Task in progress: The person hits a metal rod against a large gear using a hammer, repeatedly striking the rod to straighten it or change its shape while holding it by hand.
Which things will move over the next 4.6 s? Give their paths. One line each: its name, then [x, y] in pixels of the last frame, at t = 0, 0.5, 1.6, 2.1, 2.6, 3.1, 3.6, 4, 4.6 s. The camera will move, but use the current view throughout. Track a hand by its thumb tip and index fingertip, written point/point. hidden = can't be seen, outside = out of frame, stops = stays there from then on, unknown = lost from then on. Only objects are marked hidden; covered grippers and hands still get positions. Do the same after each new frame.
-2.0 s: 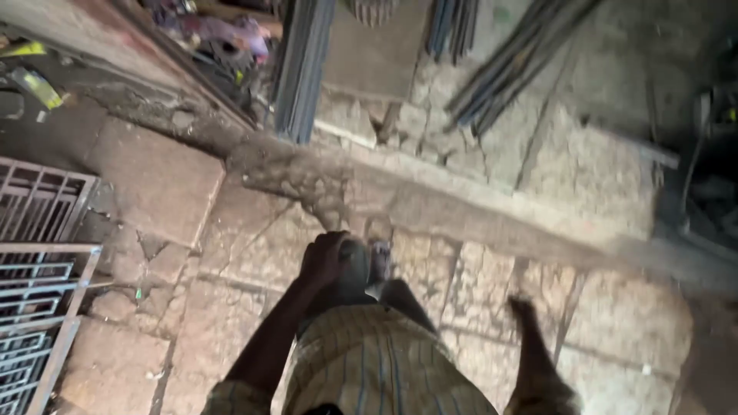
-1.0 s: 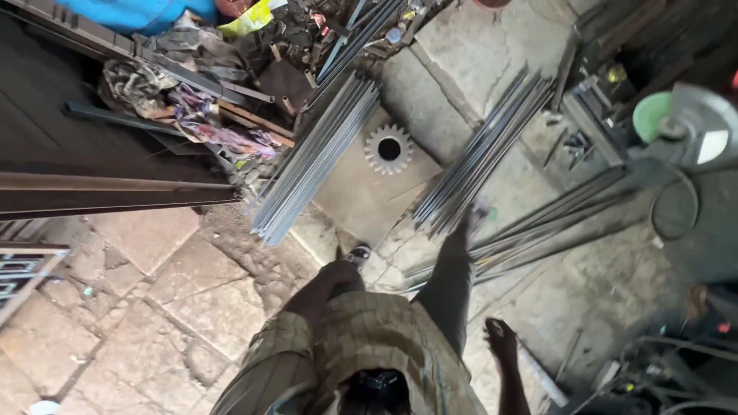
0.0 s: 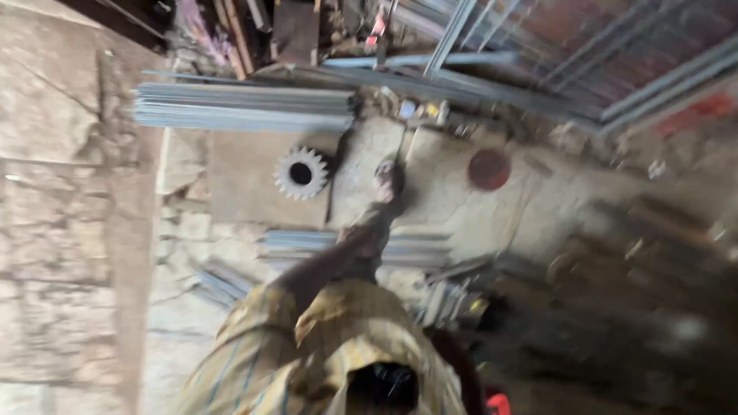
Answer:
gray square metal rod with yellow tip: hidden hidden hidden [466, 313] [458, 275] [454, 260] [475, 289] [447, 243] [351, 210]
steel-handled hammer: hidden hidden hidden hidden hidden outside [280, 123] [387, 118] [418, 160]
left hand: [374, 253]/[369, 242] [410, 292]/[393, 280] [432, 299]/[429, 305] [463, 313]/[467, 312] [459, 275]/[464, 276] [467, 272]/[469, 275] [529, 323]/[530, 323] [491, 273]/[500, 273] [384, 214]/[390, 200]
right hand: [424, 336]/[419, 330] [537, 363]/[524, 344] [566, 208]/[559, 202] [573, 197]/[565, 192] [568, 49]/[565, 32] outside [330, 132]/[337, 131] [409, 120]/[424, 114] [493, 145]/[500, 145]

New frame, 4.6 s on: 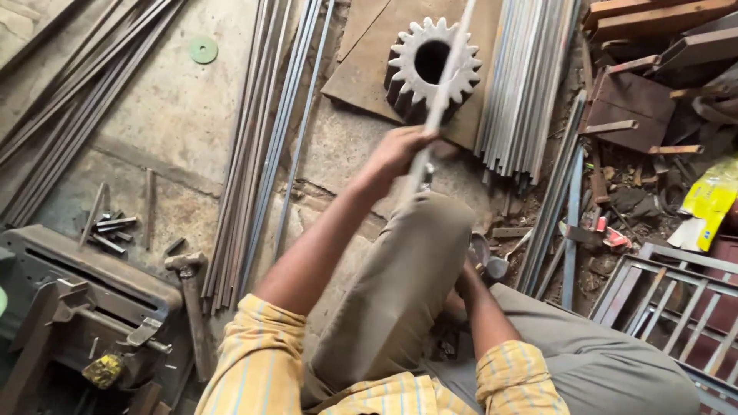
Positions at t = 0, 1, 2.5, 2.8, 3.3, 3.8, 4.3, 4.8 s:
gray square metal rod with yellow tip: [443, 98] [490, 49] [420, 121] [430, 82] [483, 49] [484, 31] [461, 42] [430, 70]
steel-handled hammer: [428, 179] [492, 197] [477, 106] [470, 121] [464, 123] [463, 120] [470, 112] [543, 75]
left hand: [434, 135]/[444, 143] [486, 101]/[515, 108] [343, 240]/[345, 229] [375, 194]/[369, 203] [505, 94]/[532, 125] [500, 92]/[525, 107] [467, 107]/[497, 130] [390, 157]/[391, 168]
right hand: [438, 247]/[435, 253] [457, 245]/[442, 244] [476, 136]/[482, 152] [470, 157]/[472, 174] [468, 162]/[469, 177] [464, 164]/[467, 183] [468, 164]/[464, 178] [511, 145]/[494, 155]

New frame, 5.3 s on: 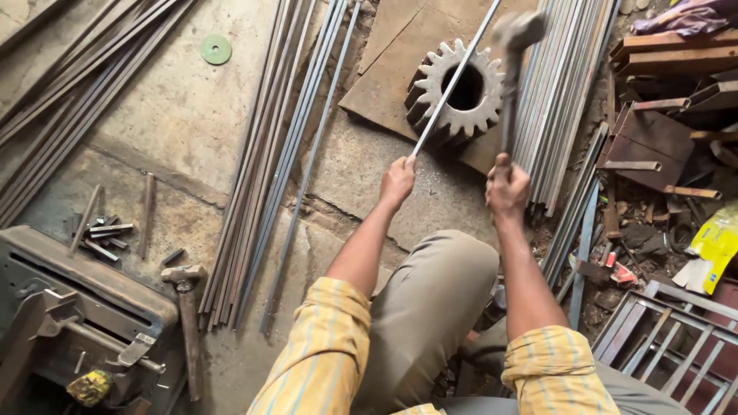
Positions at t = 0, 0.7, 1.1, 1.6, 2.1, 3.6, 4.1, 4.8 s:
gray square metal rod with yellow tip: [458, 76] [456, 101] [549, 80] [597, 64] [493, 78] [483, 70] [590, 51] [590, 50]
steel-handled hammer: [510, 98] [491, 150] [487, 122] [491, 123] [500, 151] [475, 149] [479, 133] [477, 145]
left hand: [412, 155]/[411, 167] [402, 190]/[406, 209] [531, 147]/[553, 166] [596, 94]/[631, 122] [468, 165]/[483, 181] [441, 200]/[446, 207] [595, 110]/[632, 113] [613, 79]/[618, 133]
right hand: [503, 158]/[493, 181] [491, 190]/[486, 212] [480, 203]/[489, 204] [487, 203]/[485, 213] [493, 213]/[489, 223] [480, 192]/[474, 216] [484, 195]/[479, 209] [484, 193]/[476, 215]

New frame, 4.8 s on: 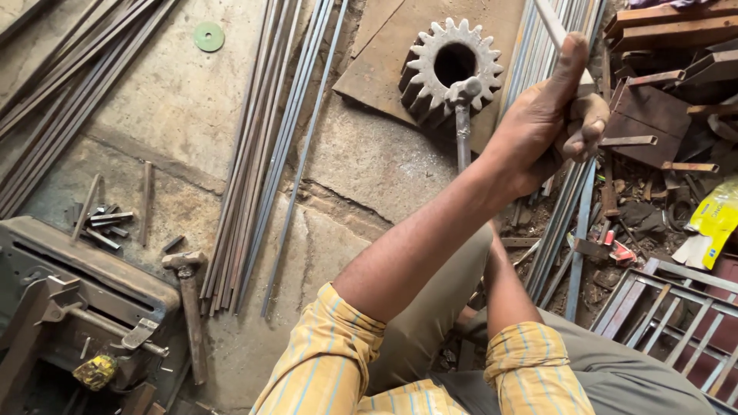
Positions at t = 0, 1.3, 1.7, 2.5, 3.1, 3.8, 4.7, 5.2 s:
gray square metal rod with yellow tip: [551, 21] [410, 106] [428, 87] [584, 38] hidden hidden hidden hidden
rusty brown square metal rod: hidden hidden hidden hidden hidden hidden [362, 116] [539, 41]
steel-handled hammer: [464, 133] [505, 64] [475, 135] [437, 160] [457, 176] [456, 174] [450, 184] hidden
left hand: [573, 46]/[585, 102] [331, 226]/[326, 224] [336, 220]/[333, 219] [575, 111]/[567, 78] [322, 178]/[308, 170] [243, 202]/[229, 200] [350, 190]/[347, 184] [531, 100]/[561, 87]
right hand: [473, 180]/[466, 202] [497, 118]/[487, 132] [474, 180]/[472, 206] [446, 245]/[445, 253] [456, 242]/[453, 251] [452, 243]/[451, 255] stops

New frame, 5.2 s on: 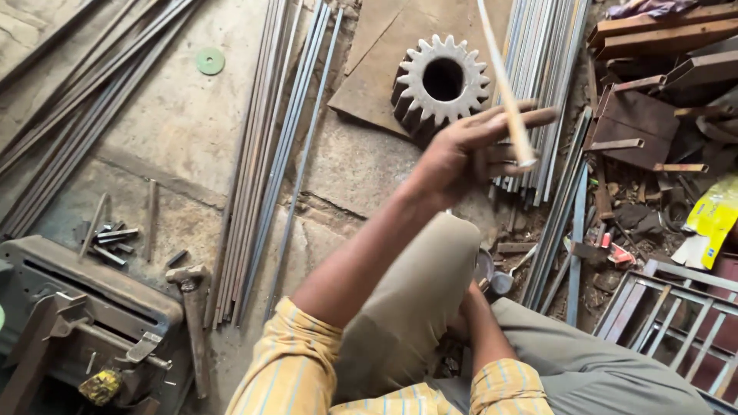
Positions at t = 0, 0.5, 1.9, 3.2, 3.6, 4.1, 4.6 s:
rusty brown square metal rod: [498, 63] [479, 42] [388, 107] [450, 99] stops
steel-handled hammer: hidden hidden [481, 62] [481, 125] [476, 125] [486, 127] [491, 138]
left hand: [497, 117]/[526, 104] [509, 87]/[537, 102] [332, 232]/[329, 229] [530, 316]/[526, 292] [573, 376]/[576, 345] [553, 413]/[550, 395] outside/[540, 386]
right hand: [449, 257]/[445, 273] [447, 257]/[443, 273] [475, 114]/[468, 120] [501, 145]/[507, 182] [492, 148]/[514, 171] [499, 154]/[495, 188] [504, 161]/[493, 195]

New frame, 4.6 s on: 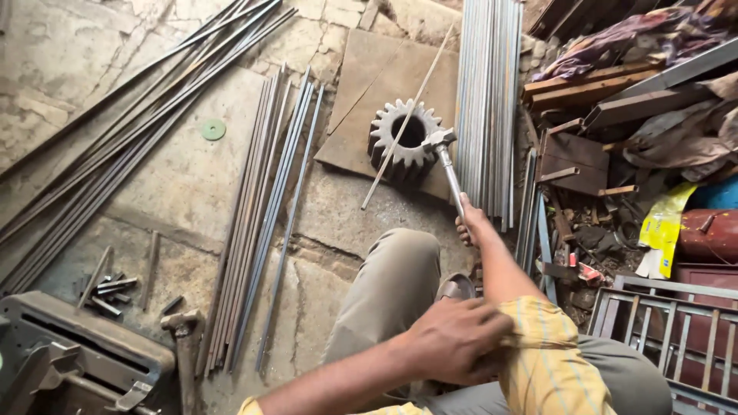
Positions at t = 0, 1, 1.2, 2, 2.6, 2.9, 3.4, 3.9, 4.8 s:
rusty brown square metal rod: [408, 115] [408, 115] [408, 115] [402, 107] [433, 48] [436, 49] [419, 58] [387, 116] [372, 128]
steel-handled hammer: [450, 175] [444, 175] [448, 170] [437, 176] [427, 151] [431, 159] [429, 152] [440, 181] [438, 103]
left hand: [502, 363]/[502, 333] [540, 372]/[510, 355] [577, 347]/[559, 326] [365, 182]/[363, 187] [459, 94]/[484, 85] [465, 85]/[498, 87] [448, 104]/[482, 100] [356, 185]/[357, 199] [346, 221]/[349, 235]
right hand: [463, 192]/[459, 222] [457, 189]/[462, 216] [465, 185]/[478, 207] [449, 200]/[459, 217] [447, 208]/[453, 224] [448, 213]/[452, 225] [446, 210]/[453, 230] [452, 205]/[447, 232] [439, 143]/[430, 156]

